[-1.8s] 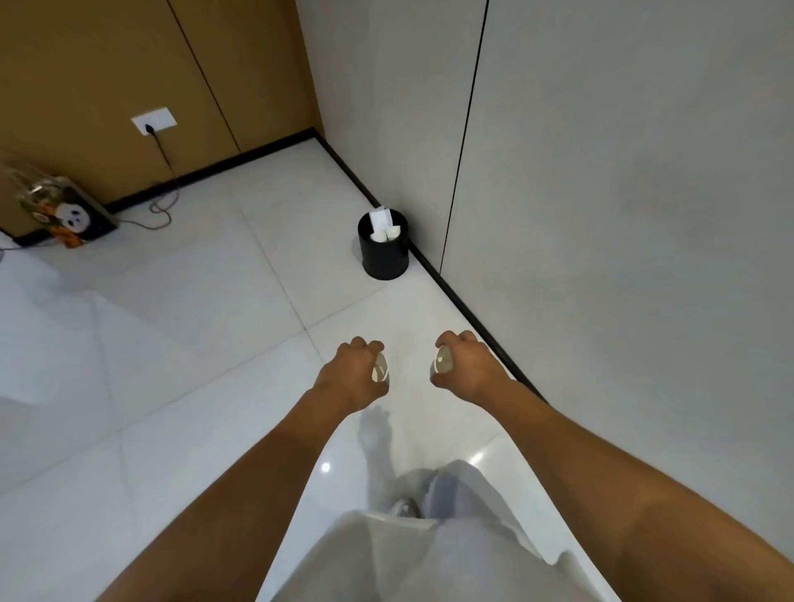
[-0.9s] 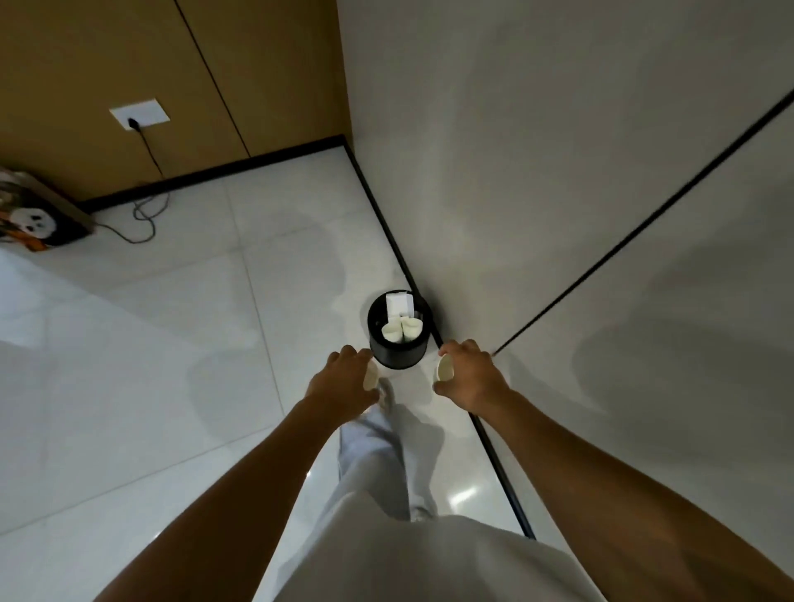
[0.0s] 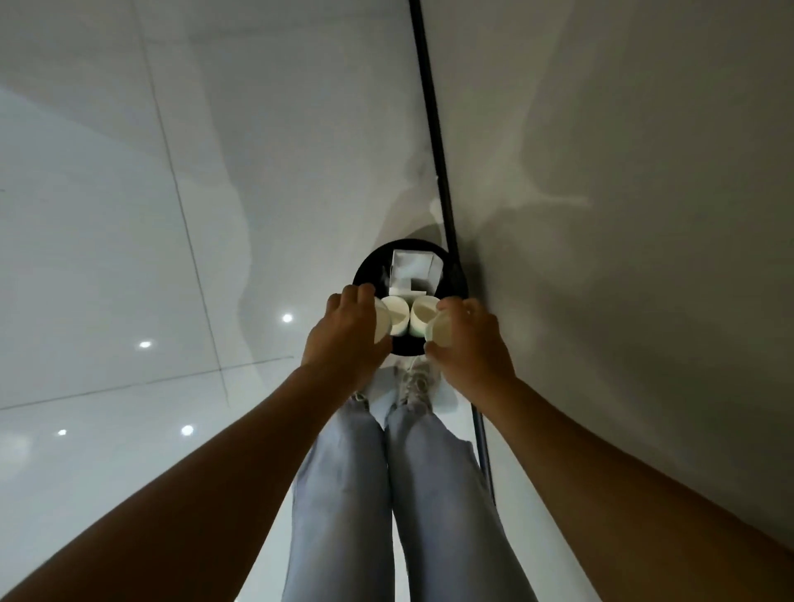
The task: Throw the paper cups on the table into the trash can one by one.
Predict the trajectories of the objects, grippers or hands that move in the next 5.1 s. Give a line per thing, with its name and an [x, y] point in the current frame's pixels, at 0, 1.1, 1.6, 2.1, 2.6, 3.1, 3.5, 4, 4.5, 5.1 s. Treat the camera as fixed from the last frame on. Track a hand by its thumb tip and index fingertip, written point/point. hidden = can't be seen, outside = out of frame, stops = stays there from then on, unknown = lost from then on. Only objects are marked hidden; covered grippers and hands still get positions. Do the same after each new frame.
white paper cup: [438, 329] [419, 313] [373, 523] hidden hidden hidden hidden hidden hidden hidden
left hand: [394, 337]/[371, 285] [389, 329]/[382, 293] outside/[118, 556] outside outside outside outside outside outside outside
right hand: [429, 340]/[439, 303] [413, 331]/[413, 296] outside/[233, 517] outside outside outside outside outside outside outside

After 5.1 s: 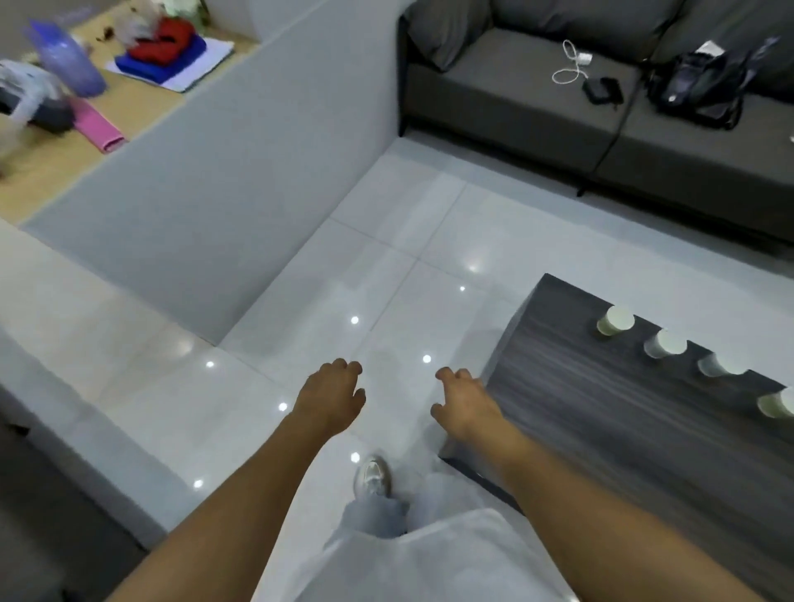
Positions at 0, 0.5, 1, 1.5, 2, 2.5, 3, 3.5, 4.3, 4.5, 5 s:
white paper cup: [665, 344] [665, 344] [665, 344] [665, 344] [665, 344] [665, 344] [665, 344] [665, 344] [706, 345] [773, 352] outside
white paper cup: [615, 321] [615, 321] [615, 321] [615, 321] [615, 321] [615, 321] [615, 321] [615, 321] [661, 335] [732, 350] outside
left hand: [363, 382]/[358, 361] [425, 225]/[426, 217] [515, 142]/[518, 141] [628, 107]/[635, 112] [750, 135]/[758, 144] outside [769, 260]/[767, 280] [697, 312]/[694, 339] [700, 333]/[703, 362] [768, 341]/[780, 373] outside
right hand: [439, 402]/[439, 371] [469, 265]/[480, 252] [542, 186]/[556, 183] [627, 157]/[644, 166] [728, 178]/[748, 194] [761, 224]/[763, 250] [699, 245]/[678, 271] [649, 295]/[636, 319] [671, 326]/[666, 352] [740, 339]/[741, 366] outside

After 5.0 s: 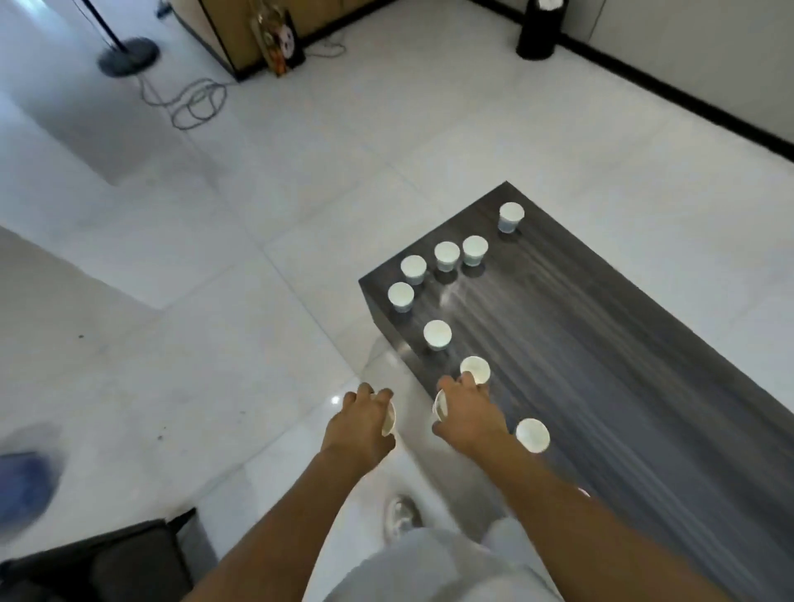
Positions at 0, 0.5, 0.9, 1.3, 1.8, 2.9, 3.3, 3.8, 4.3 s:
white paper cup: [386, 417] [304, 263] [303, 154] [293, 60] outside outside outside outside outside
white paper cup: [442, 406] [361, 262] [358, 163] [340, 79] outside outside outside outside outside
left hand: [392, 428]/[390, 386] [313, 269]/[307, 246] [313, 157]/[310, 142] [297, 63]/[303, 49] outside outside outside outside outside
right hand: [435, 422]/[441, 390] [359, 274]/[365, 251] [353, 176]/[364, 160] [335, 89]/[350, 79] outside outside outside outside outside

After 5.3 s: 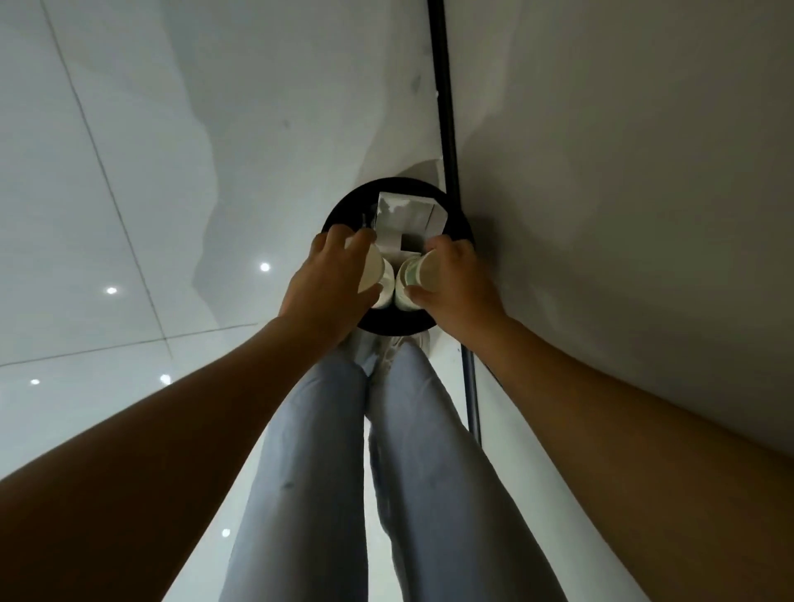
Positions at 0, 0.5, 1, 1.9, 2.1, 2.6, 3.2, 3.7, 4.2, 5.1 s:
white paper cup: [371, 269] [380, 279] [366, 291] stops
white paper cup: [422, 273] [408, 283] hidden hidden hidden hidden hidden hidden hidden hidden
left hand: [382, 288]/[369, 229] [388, 298]/[387, 249] [69, 574]/[27, 447] unknown
right hand: [405, 290]/[426, 247] [403, 308]/[401, 251] [243, 469]/[217, 337] unknown

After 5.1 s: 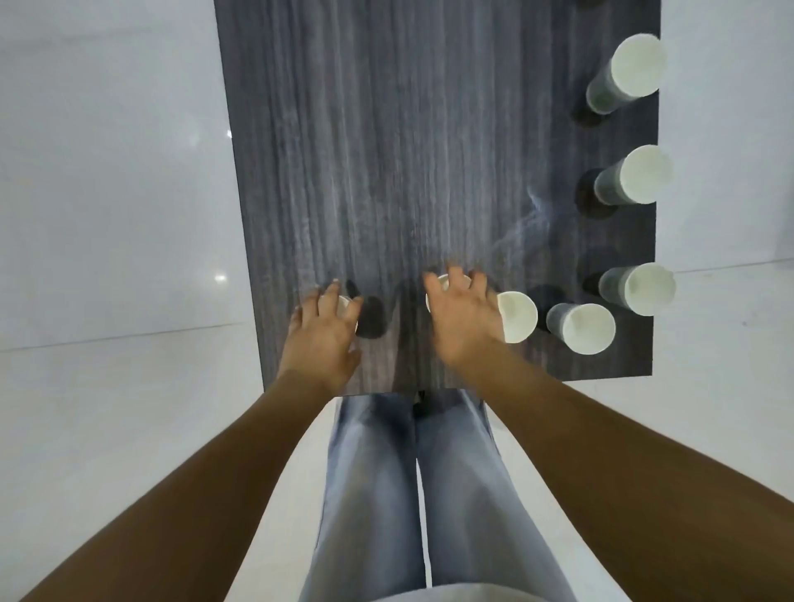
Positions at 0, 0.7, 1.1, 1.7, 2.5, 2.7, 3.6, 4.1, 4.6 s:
white paper cup: [344, 314] [223, 391] outside outside outside outside outside outside outside
white paper cup: [444, 294] [339, 359] [27, 589] outside outside outside outside outside outside
left hand: [356, 340]/[354, 292] [254, 406]/[217, 340] outside outside outside outside outside outside outside
right hand: [448, 331]/[433, 277] [358, 379]/[318, 325] outside outside outside outside outside outside outside

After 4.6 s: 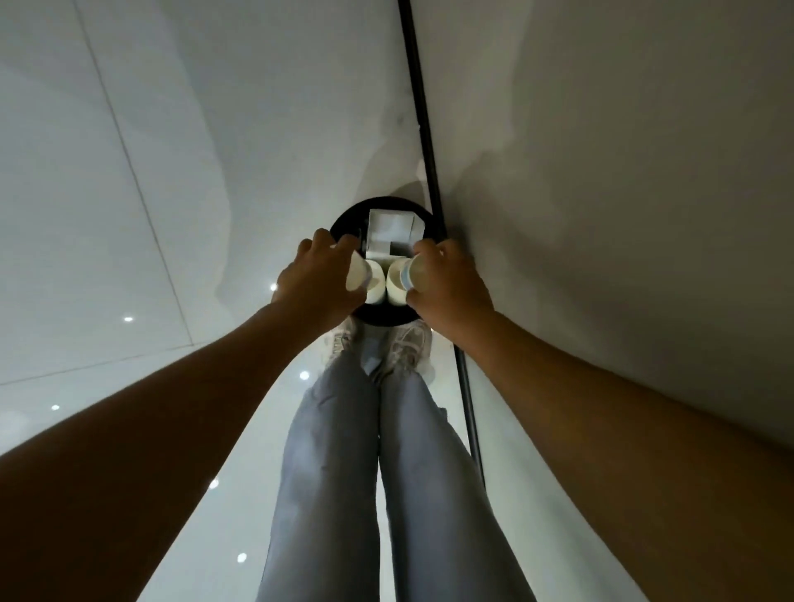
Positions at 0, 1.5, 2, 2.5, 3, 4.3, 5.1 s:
left hand: [366, 292]/[353, 241] outside unknown
right hand: [410, 290]/[416, 249] outside unknown

